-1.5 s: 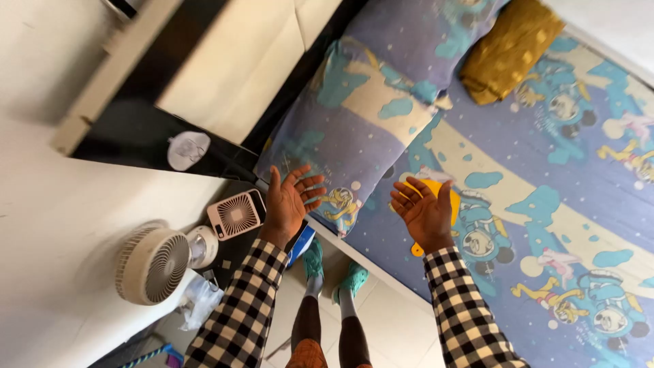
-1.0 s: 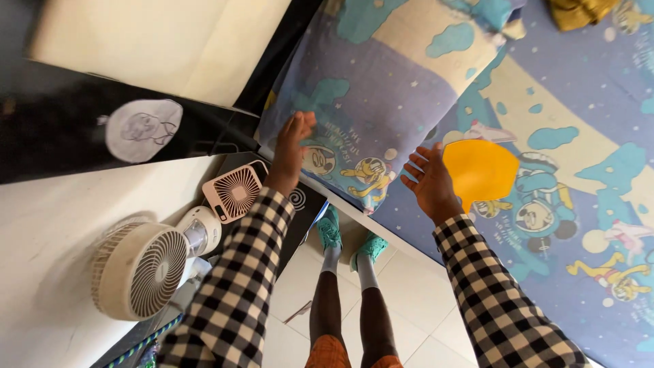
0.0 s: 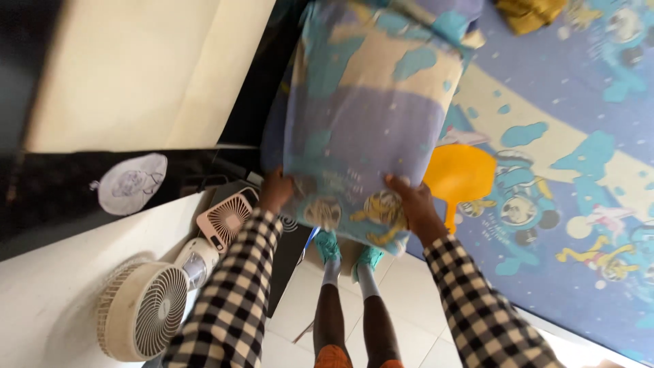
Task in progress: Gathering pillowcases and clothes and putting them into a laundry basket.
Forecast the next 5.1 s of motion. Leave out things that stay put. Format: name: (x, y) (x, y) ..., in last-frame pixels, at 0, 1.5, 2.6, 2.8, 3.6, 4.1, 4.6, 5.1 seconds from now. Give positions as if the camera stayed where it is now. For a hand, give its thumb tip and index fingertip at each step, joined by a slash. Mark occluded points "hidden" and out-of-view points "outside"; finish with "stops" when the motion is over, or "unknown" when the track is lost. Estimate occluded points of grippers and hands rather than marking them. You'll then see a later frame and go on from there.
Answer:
blue cartoon-print pillowcase: (370, 128) (398, 136) (481, 275) (492, 285) (510, 358) outside (458, 306) (535, 273)
red pillow: hidden (357, 60) (435, 182) (431, 202) (486, 283) (513, 308) (489, 271) (524, 314)
left hand: (289, 177)/(290, 170) (457, 219)/(442, 214) (497, 253)/(524, 198) (488, 258)/(513, 226) (578, 359)/(600, 313) (583, 335)/(539, 295) (430, 170)/(422, 174) (447, 214)/(446, 212)
right hand: (390, 177)/(390, 177) (430, 238)/(456, 210) (516, 257)/(529, 237) (514, 278)/(530, 252) (594, 298)/(615, 298) (575, 345)/(582, 324) (586, 366)/(592, 340) (458, 316)/(517, 279)

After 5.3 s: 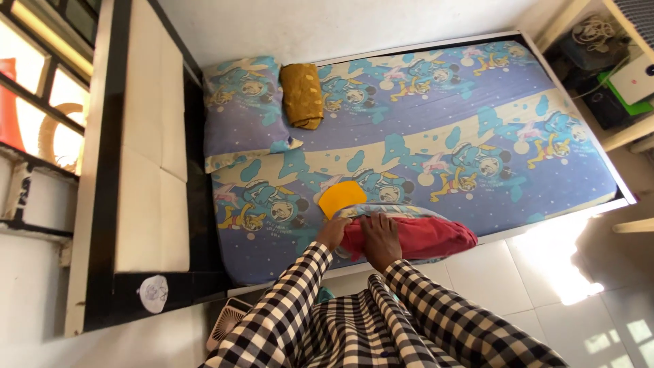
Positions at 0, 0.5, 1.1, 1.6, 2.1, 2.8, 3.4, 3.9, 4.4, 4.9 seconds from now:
blue cartoon-print pillowcase: (399, 212) (377, 255) (420, 256) (432, 262) (484, 256) (435, 223) (399, 224) (453, 183) (483, 207) (445, 208)
red pillow: (411, 237) (429, 243) (478, 251) (485, 235) (509, 210) (455, 163) (408, 132) (370, 110) (381, 190) (402, 181)
left hand: (346, 224)/(351, 221) (353, 216)/(352, 214) (403, 214)/(399, 208) (375, 226)/(363, 222) (477, 197)/(463, 177) (442, 148)/(437, 135) (335, 122)/(326, 110) (372, 108)/(308, 79) (422, 172)/(402, 139) (458, 179)/(446, 159)
right hand: (366, 245)/(363, 218) (382, 232)/(385, 226) (442, 227)/(442, 216) (478, 218)/(474, 210) (486, 188)/(484, 177) (530, 157)/(506, 152) (487, 145)/(467, 144) (452, 101)/(438, 112) (447, 142)/(454, 139) (481, 200)/(480, 192)

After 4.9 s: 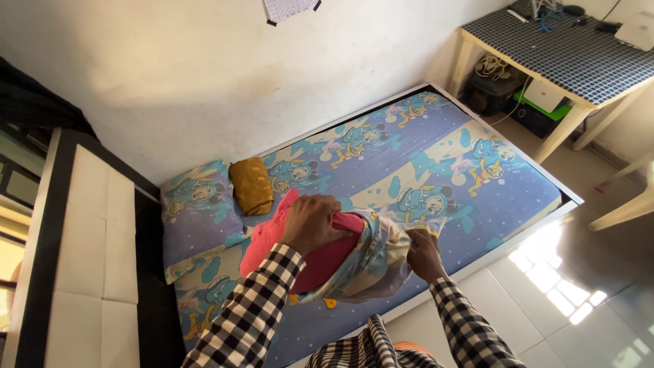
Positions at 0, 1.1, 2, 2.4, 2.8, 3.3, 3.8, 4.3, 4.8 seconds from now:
blue cartoon-print pillowcase: (376, 256) (367, 270) (368, 287) (350, 283) (332, 276) (276, 273) (294, 301) (275, 293) (298, 266)
red pillow: (304, 250) (300, 271) (297, 225) (334, 202) (364, 202) (354, 241) (345, 254) (346, 250) (368, 245)
left hand: (350, 234)/(335, 221) (313, 244)/(290, 232) (248, 259)/(252, 254) (266, 226)/(284, 225) (313, 199)/(313, 195) (330, 227)/(318, 216) (264, 282)/(265, 274) (228, 279)/(228, 281) (254, 249)/(265, 251)
right hand: (402, 239)/(401, 232) (388, 211)/(388, 220) (330, 205)/(332, 207) (400, 191)/(391, 187) (416, 199)/(415, 219) (321, 210)/(344, 199) (321, 220)/(339, 218) (365, 195)/(376, 193) (396, 191)/(405, 186)

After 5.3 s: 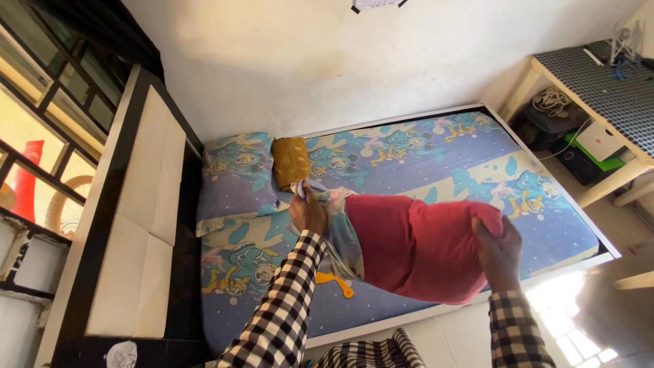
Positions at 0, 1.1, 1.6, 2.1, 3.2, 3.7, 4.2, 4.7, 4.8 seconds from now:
blue cartoon-print pillowcase: (337, 230) (296, 247) (256, 240) (210, 242) (192, 279) (193, 268) (241, 258) (303, 259) (309, 261)
red pillow: (421, 247) (354, 298) (298, 277) (246, 280) (248, 273) (218, 278) stops
left hand: (303, 184)/(306, 193) (274, 209)/(280, 218) (208, 214)/(224, 229) (131, 228)/(153, 227) (141, 247)/(158, 259) (157, 246)/(170, 247) (234, 231)/(230, 226) (263, 227)/(242, 220) (277, 230)/(267, 231)
right hand: (475, 220)/(481, 215) (315, 257)/(323, 251) (316, 263)/(323, 255) (324, 249)/(335, 251) (299, 238)/(306, 238) (301, 237)/(305, 238) (255, 270)/(260, 251) (315, 232)/(311, 238) (326, 230)/(324, 238)

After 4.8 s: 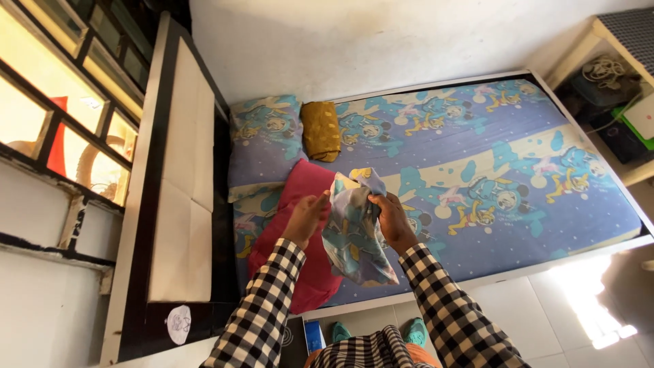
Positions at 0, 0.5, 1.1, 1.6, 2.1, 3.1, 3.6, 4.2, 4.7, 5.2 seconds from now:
blue cartoon-print pillowcase: (356, 227) (366, 232) (341, 222) (365, 215) (433, 264) outside (590, 356) outside outside outside
left hand: (325, 194)/(312, 196) (353, 177)/(353, 173) (284, 156)/(280, 152) (296, 171)/(293, 171) (362, 204)/(355, 204) outside (526, 326)/(537, 319) (616, 331)/(637, 344) outside outside
right hand: (374, 197)/(370, 205) (385, 208)/(393, 200) (388, 224)/(391, 223) (450, 218)/(452, 213) (544, 290)/(546, 292) outside outside outside outside outside

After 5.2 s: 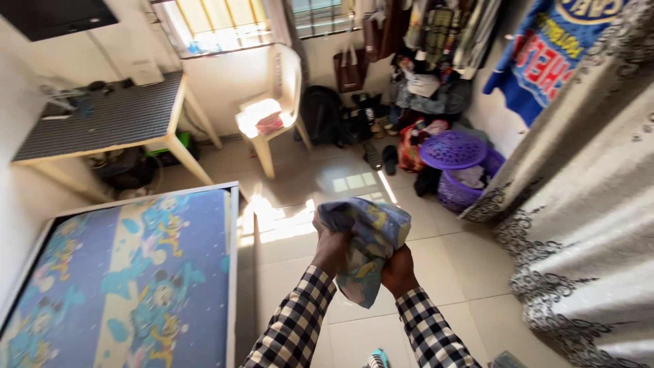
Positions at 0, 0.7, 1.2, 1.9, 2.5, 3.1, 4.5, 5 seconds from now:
blue cartoon-print pillowcase: (365, 243) (412, 195) (381, 113) (437, 87) (494, 59) (534, 60) (508, 149) (514, 165)
left hand: (351, 226)/(344, 213) (414, 182)/(412, 181) (380, 111)/(379, 111) (438, 80)/(434, 81) (493, 55)/(491, 56) (535, 56)/(536, 57) (500, 139)/(502, 147) (483, 121)/(483, 123)
right hand: (393, 232)/(375, 225) (417, 205)/(413, 201) (458, 128)/(432, 134) (518, 124)/(489, 125) (558, 98)/(530, 96) (589, 112)/(561, 105) (509, 151)/(512, 155) (515, 167)/(518, 169)

